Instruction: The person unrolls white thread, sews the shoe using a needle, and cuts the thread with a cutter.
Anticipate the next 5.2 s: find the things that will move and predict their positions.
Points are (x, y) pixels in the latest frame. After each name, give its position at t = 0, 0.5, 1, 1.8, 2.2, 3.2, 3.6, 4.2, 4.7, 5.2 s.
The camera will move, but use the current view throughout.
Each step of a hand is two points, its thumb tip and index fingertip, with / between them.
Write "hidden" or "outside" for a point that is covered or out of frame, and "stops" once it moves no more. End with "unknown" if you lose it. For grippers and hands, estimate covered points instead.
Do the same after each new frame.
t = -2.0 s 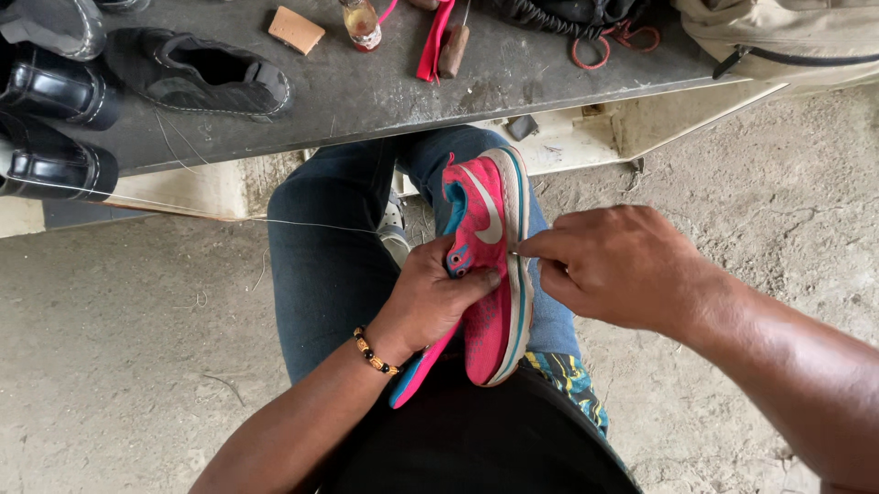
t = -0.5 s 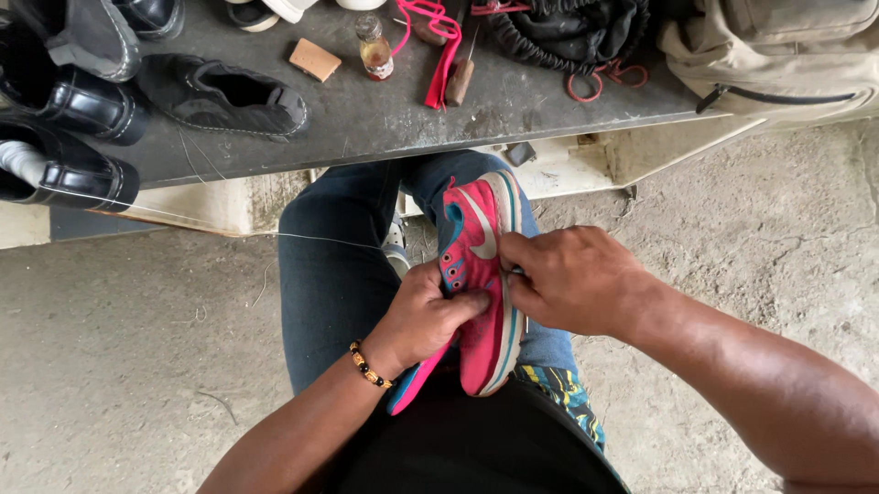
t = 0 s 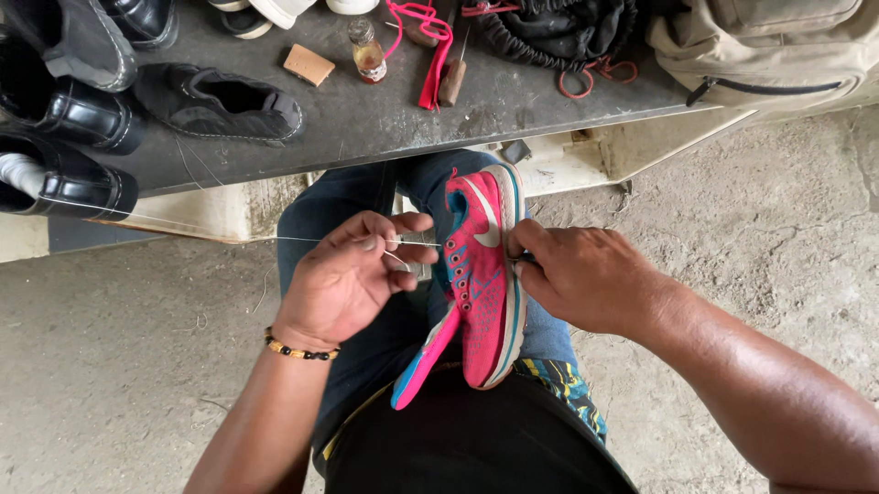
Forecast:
pink and blue sneaker: (483, 276) (487, 277) (482, 275) (478, 274) (489, 276) (487, 277) (480, 275) (483, 275) (483, 275) (509, 248)
dark-handled stitching needle (awl): (522, 257) (529, 257) (572, 256) (552, 265) (550, 261) (616, 253) (564, 255) (589, 268) (545, 270) (577, 268)
left hand: (385, 240)/(392, 245) (470, 276)/(481, 255) (497, 294)/(471, 209) (443, 262)/(442, 229) (473, 271)/(481, 250) (477, 273)/(484, 268) (465, 282)/(463, 284) (471, 280)/(471, 281) (447, 273)/(443, 267) (465, 279)/(473, 256)
right hand: (521, 269)/(527, 256) (517, 270)/(530, 248) (564, 253)/(549, 259) (537, 276)/(537, 260) (546, 273)/(542, 255) (599, 251)/(586, 245) (535, 263)/(530, 265) (587, 267)/(578, 284) (499, 282)/(536, 283) (539, 272)/(553, 226)

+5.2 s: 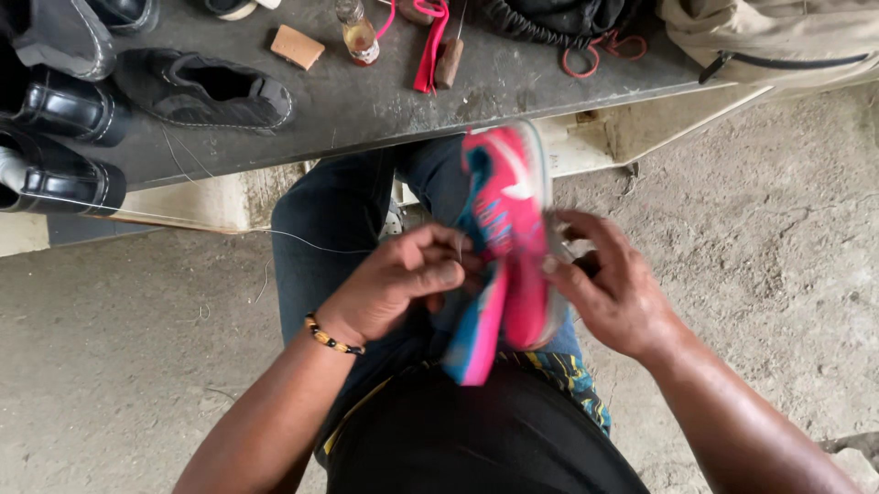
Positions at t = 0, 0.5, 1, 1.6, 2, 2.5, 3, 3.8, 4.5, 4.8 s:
pink and blue sneaker: (508, 240) (489, 256) (484, 262) (484, 258) (486, 258) (486, 265) (493, 266) (495, 262) stops
dark-handled stitching needle (awl): (580, 261) (553, 292) (579, 265) (554, 264) (546, 259) (526, 257) (535, 254) (572, 239) (550, 259) (559, 250)
white thread: (275, 232) (273, 232) (273, 233) (278, 229) (278, 227) (276, 230) (275, 232) (273, 231) (370, 200) (281, 208)
left hand: (462, 274)/(470, 249) (512, 295)/(506, 269) (510, 272)/(510, 259) (503, 270)/(502, 258) (504, 276)/(501, 264) (500, 286)/(500, 273) (411, 257)/(412, 249) (469, 274)/(481, 267) (364, 202)/(351, 212) (446, 247)/(447, 223)
right hand: (540, 265)/(555, 216) (498, 309)/(531, 244) (570, 280)/(554, 254) (551, 267)/(530, 251) (545, 261)/(528, 249) (526, 265)/(521, 260) (535, 263)/(533, 250) (523, 254)/(588, 239) (520, 287)/(539, 267) (551, 262)/(550, 243)

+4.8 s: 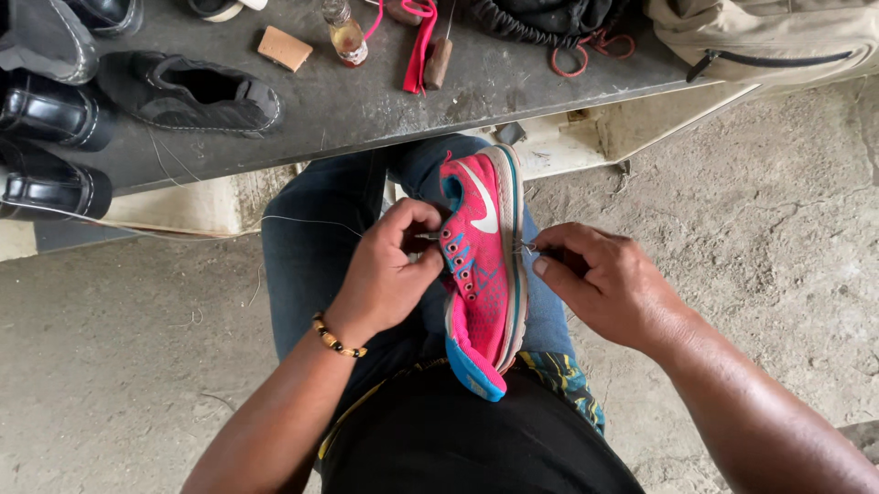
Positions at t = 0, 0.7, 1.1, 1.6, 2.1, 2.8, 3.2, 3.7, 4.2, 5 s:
dark-handled stitching needle (awl): (548, 251) (554, 262) (617, 244) (562, 238) (564, 266) (592, 247) (559, 280) (551, 278) (513, 280) (528, 263)
left hand: (436, 251)/(437, 227) (466, 255)/(470, 246) (463, 268)/(465, 267) (457, 273)/(461, 276) (461, 274)/(466, 270) (475, 272)/(480, 239) (487, 288)/(477, 294) (486, 289)/(476, 298) (486, 293)/(475, 299) (393, 227)/(406, 231)
right hand: (541, 264)/(539, 245) (543, 268)/(538, 252) (596, 248)/(583, 233) (537, 251)/(537, 256) (517, 279)/(535, 240) (569, 261)/(577, 233) (546, 288)/(523, 264) (545, 284)/(517, 266) (518, 283)/(532, 282) (531, 271)/(535, 264)

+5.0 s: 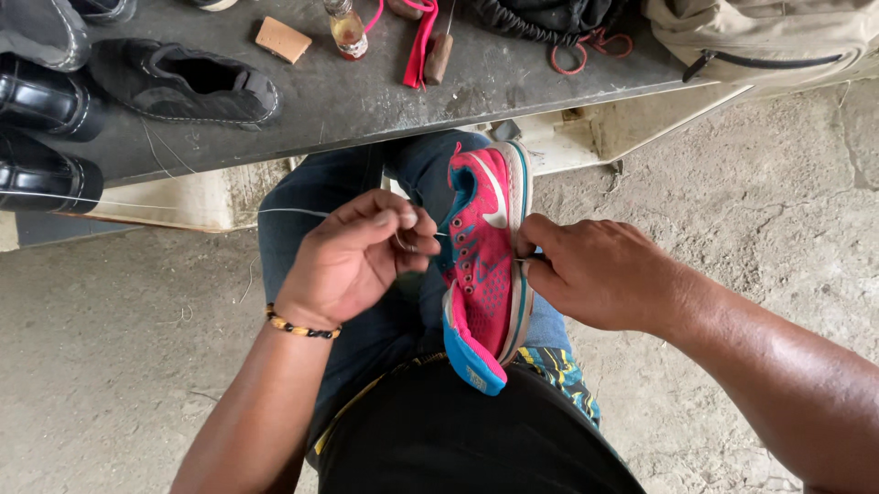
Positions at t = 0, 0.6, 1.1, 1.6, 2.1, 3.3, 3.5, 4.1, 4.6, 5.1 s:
dark-handled stitching needle (awl): (529, 255) (555, 252) (543, 262) (544, 255) (548, 262) (553, 276) (550, 264) (577, 268) (549, 259) (566, 259)
white thread: (264, 210) (261, 213) (267, 222) (268, 241) stops
left hand: (395, 218)/(408, 222) (459, 279)/(470, 281) (456, 274)/(459, 262) (424, 241)/(427, 225) (451, 263)/(457, 251) (456, 272)/(462, 265) (463, 271)/(469, 259) (463, 270)/(462, 266) (448, 273)/(456, 273) (452, 274)/(457, 273)
right hand: (532, 263)/(535, 256) (512, 265)/(570, 251) (504, 297)/(528, 268) (534, 263)/(532, 247) (540, 274)/(534, 256) (547, 288)/(541, 269) (545, 274)/(537, 255) (575, 278)/(554, 280) (527, 258)/(527, 242) (541, 270)/(525, 248)

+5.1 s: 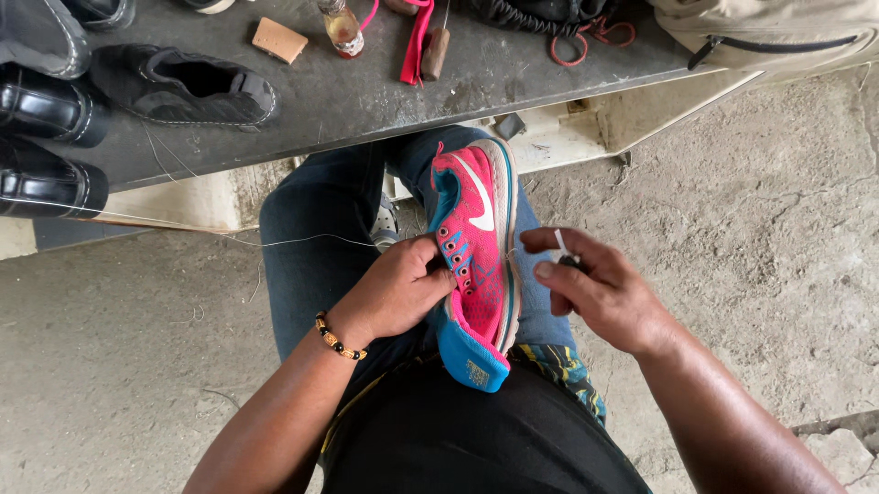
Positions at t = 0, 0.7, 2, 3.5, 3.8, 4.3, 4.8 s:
pink and blue sneaker: (475, 252) (477, 253) (466, 242) (392, 304) (377, 273) (363, 257) (377, 264)
dark-handled stitching needle (awl): (567, 257) (586, 267) (545, 297) (464, 227) (475, 103) (399, 66) (510, 97)
red utility cutter: (416, 43) (416, 43) (416, 43) (416, 43) (416, 43) (431, 25) (467, 92)
white thread: (264, 244) (266, 245) (241, 261) (170, 276) (176, 257) (192, 245) (198, 260)
left hand: (451, 273)/(457, 272) (462, 270)/(470, 262) (486, 269)/(480, 266) (367, 339)/(376, 287) (364, 289)/(373, 269) (336, 282)/(353, 270) (353, 312)/(354, 295)
right hand: (541, 268)/(526, 246) (545, 276)/(542, 255) (512, 323)/(516, 242) (458, 270)/(440, 215) (459, 105)/(480, 114) (397, 79)/(418, 61) (483, 130)/(471, 67)

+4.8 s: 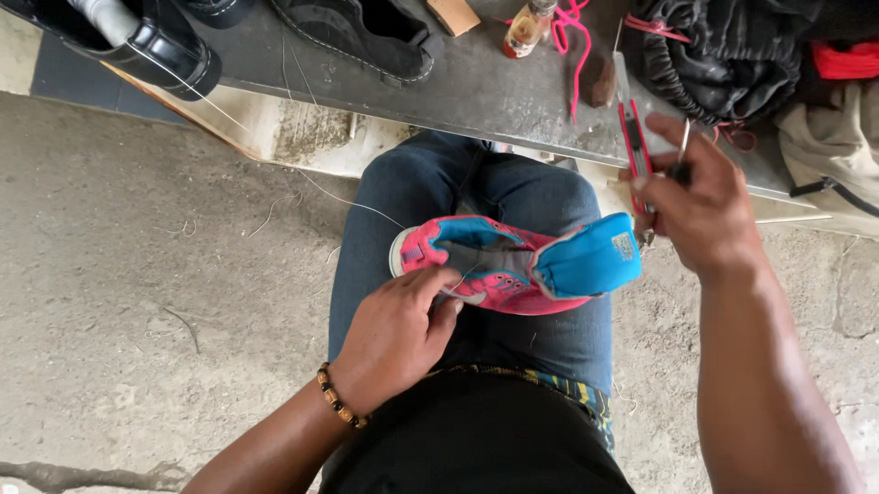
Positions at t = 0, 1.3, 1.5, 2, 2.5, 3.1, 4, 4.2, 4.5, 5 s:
pink and blue sneaker: (494, 265) (490, 263) (498, 262) (487, 260) (488, 333) (497, 340) (497, 338) (493, 337) (493, 282) (493, 282)
dark-handled stitching needle (awl): (680, 165) hidden hidden (655, 344) (708, 362) (643, 390) (620, 376) (637, 376) (656, 215) hidden
red utility cutter: (633, 141) (550, 299) (551, 297) (598, 315) (639, 321) (584, 360) (572, 347) (574, 348) (623, 183) (582, 68)
white thread: (336, 198) (345, 203) (353, 207) (332, 198) (356, 211) (359, 212) (359, 212) (361, 211) (349, 202) (400, 230)
left hand: (454, 302)/(458, 285) (449, 276)/(467, 266) (446, 269)/(465, 262) (471, 204)/(477, 200) (479, 325)/(527, 283) (501, 314)/(493, 320) (501, 316)/(496, 321) (487, 301)/(489, 306) (485, 212)/(489, 208) (398, 164)/(403, 156)
right hand: (641, 183)/(649, 122) (570, 325)/(538, 289) (567, 325)/(536, 283) (619, 373)/(602, 325) (659, 369)/(650, 315) (626, 389)/(598, 360) (615, 372)/(586, 349) (621, 376)/(594, 350) (629, 217)/(629, 177) (573, 89)/(584, 66)

